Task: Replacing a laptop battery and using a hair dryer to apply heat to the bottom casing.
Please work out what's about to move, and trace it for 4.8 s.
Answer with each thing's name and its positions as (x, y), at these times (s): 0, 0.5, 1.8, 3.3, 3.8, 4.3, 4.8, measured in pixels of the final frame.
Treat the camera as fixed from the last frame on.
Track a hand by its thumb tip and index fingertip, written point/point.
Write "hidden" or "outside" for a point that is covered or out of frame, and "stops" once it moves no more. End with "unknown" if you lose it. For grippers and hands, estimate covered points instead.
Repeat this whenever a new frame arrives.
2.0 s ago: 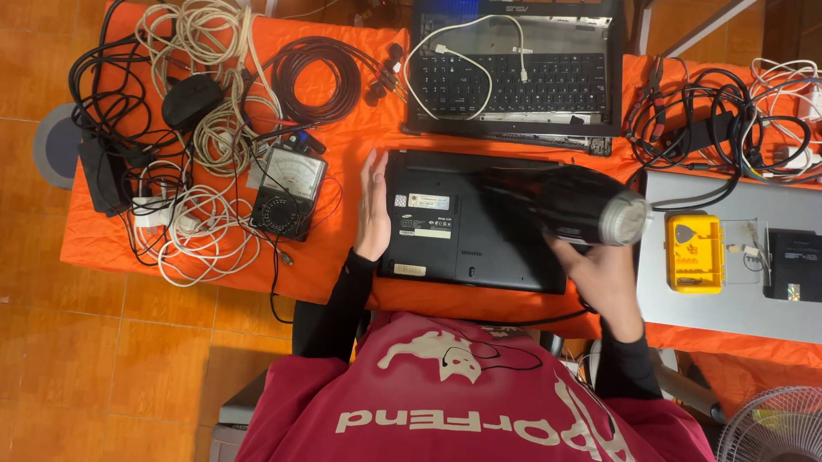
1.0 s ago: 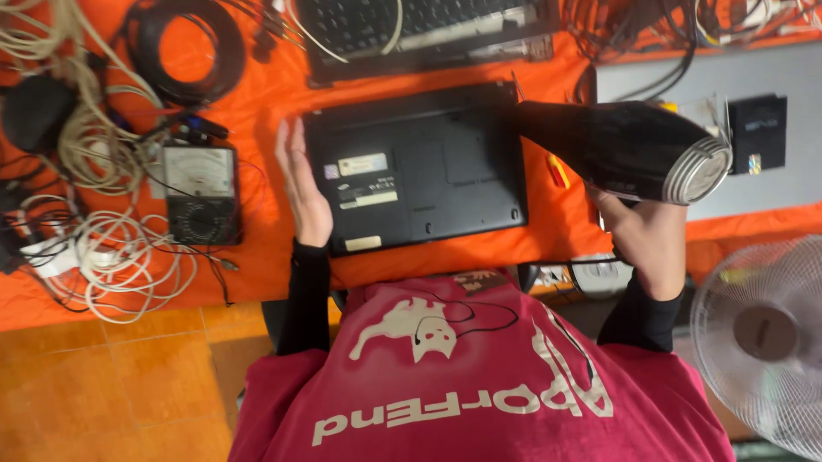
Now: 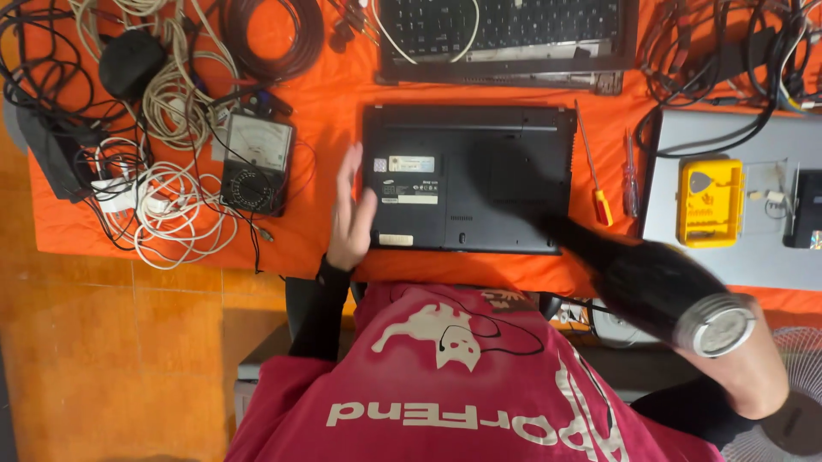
black hair dryer: (658, 290) (581, 252) (550, 187) (471, 245) (465, 241) (470, 229) (449, 246)
left hand: (364, 189)/(352, 149) (410, 260)/(361, 180) (411, 256)/(368, 183) stops
right hand: (668, 342)/(671, 325) (607, 284)/(619, 264) (569, 223)/(581, 209) (522, 250)/(497, 208) (519, 248)/(499, 215) (515, 239)/(500, 201) (510, 249)/(483, 207)

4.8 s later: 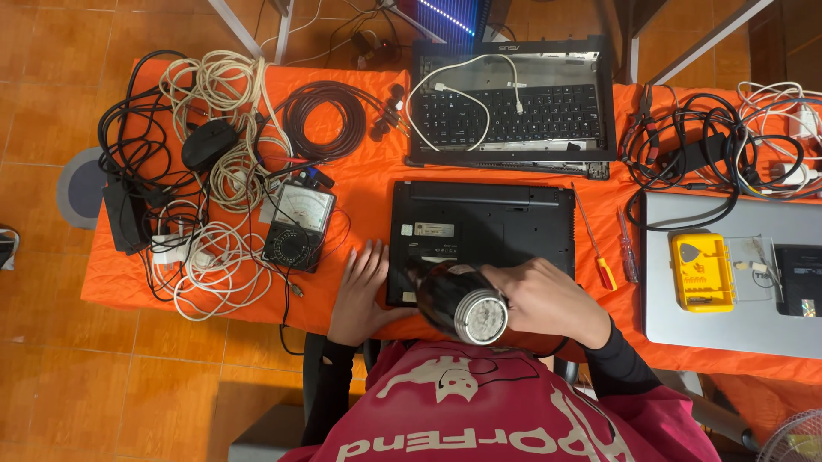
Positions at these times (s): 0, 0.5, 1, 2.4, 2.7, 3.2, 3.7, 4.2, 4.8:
black hair dryer: (457, 300) (464, 279) (478, 235) (478, 207) (473, 206) (472, 197) (471, 196) (475, 195) (458, 201)
right hand: (512, 304)/(486, 266) (493, 296)/(490, 248) (495, 268)/(506, 258) (488, 243)/(506, 242) (486, 241)/(502, 237) (485, 234)/(502, 230) (481, 231)/(498, 228) (480, 230)/(500, 234) (473, 238)/(493, 237)

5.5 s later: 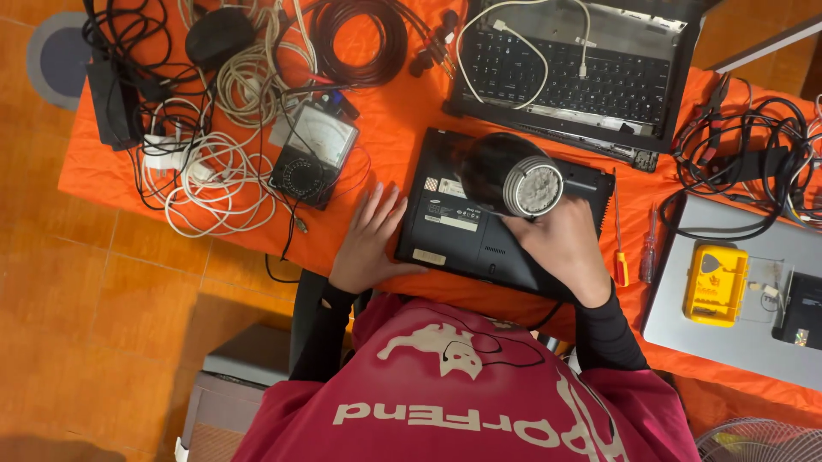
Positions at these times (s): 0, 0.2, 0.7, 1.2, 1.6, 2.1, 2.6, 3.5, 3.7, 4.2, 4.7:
black hair dryer: (503, 175) (497, 192) (514, 185) (462, 254) (537, 311) (649, 349) (662, 243) (599, 204) (599, 205) (606, 208) (621, 209)
right hand: (509, 218)/(521, 216) (501, 234)/(511, 221) (509, 224)/(513, 205) (501, 276)/(499, 257) (570, 348)/(580, 333) (673, 402)/(682, 384) (641, 276)/(655, 238) (579, 241)/(585, 211) (580, 245)/(587, 218) (584, 247)/(588, 220) (584, 240)/(593, 212)

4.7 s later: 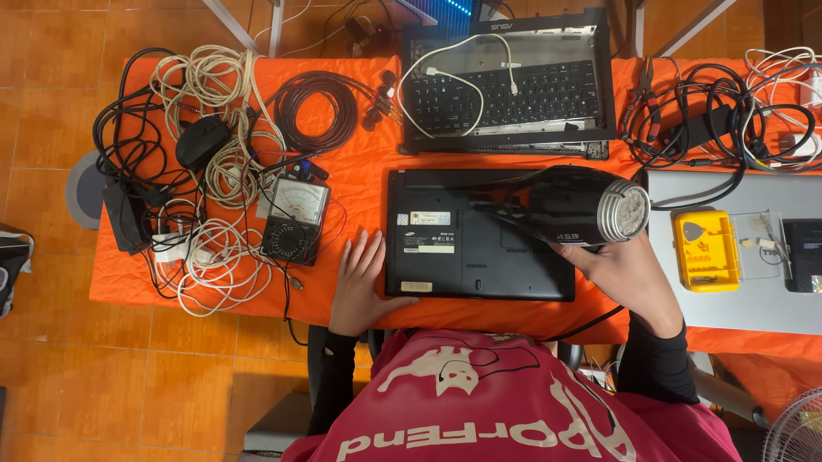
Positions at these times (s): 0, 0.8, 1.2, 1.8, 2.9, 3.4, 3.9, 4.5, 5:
black hair dryer: (575, 207) (573, 207) (573, 205) (569, 195) (645, 200) (656, 247) (648, 285) (648, 284) (636, 290)
right hand: (551, 243)/(552, 215) (556, 242)/(554, 216) (554, 241)/(552, 217) (554, 235)/(556, 210) (620, 234)/(629, 246) (641, 284)/(652, 287) (660, 329)/(665, 316) (668, 328)/(674, 314) (651, 330)/(659, 310)

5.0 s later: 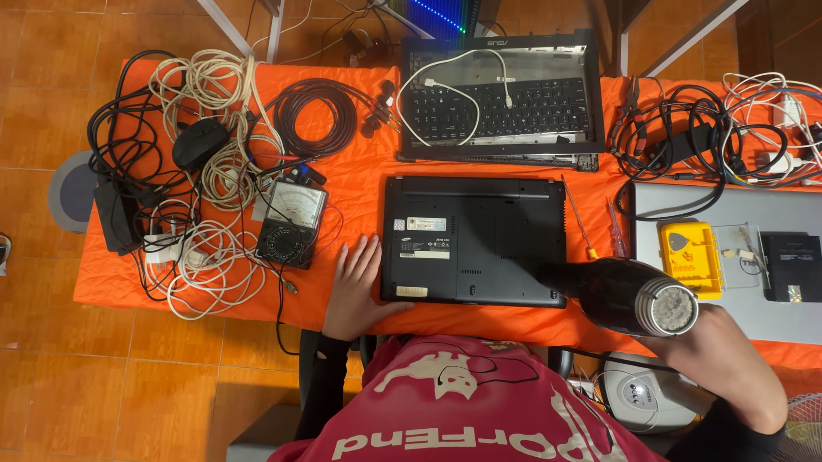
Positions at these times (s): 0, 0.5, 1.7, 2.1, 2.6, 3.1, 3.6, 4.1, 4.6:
black hair dryer: (623, 296) (577, 293) (462, 212) (439, 193) (514, 196) (624, 193) (639, 201) (646, 207) (631, 289)
right hand: (637, 336)/(644, 316) (606, 329)/(610, 316) (478, 251)/(495, 249) (459, 232)/(486, 234) (521, 236)/(545, 241) (606, 231)/(628, 246) (617, 238)/(627, 236) (624, 244)/(632, 258) (647, 328)/(657, 313)

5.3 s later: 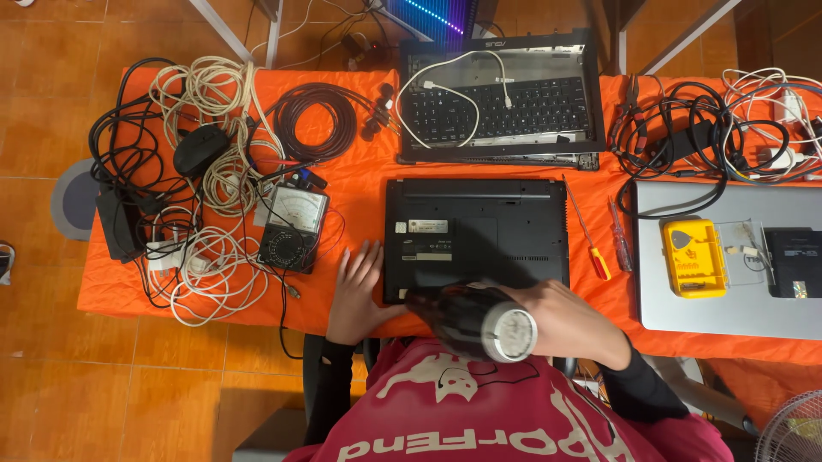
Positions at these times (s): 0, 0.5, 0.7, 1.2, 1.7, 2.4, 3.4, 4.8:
black hair dryer: (475, 323) (439, 257) (445, 225) (459, 202) (486, 179) (403, 48) (358, 71) (344, 75)
left hand: (412, 307)/(381, 246) (413, 310)/(386, 257) (415, 310)/(383, 250) (414, 310)/(382, 250) (414, 308)/(379, 244) (405, 235)/(407, 222) (387, 225)/(375, 193) (437, 176)/(435, 166)
right hand: (509, 338)/(492, 285) (466, 290)/(468, 276) (461, 265)/(468, 255) (468, 241)/(479, 236) (477, 220)/(477, 211) (407, 79)/(413, 97) (364, 105)/(389, 119) (525, 190)/(531, 162)

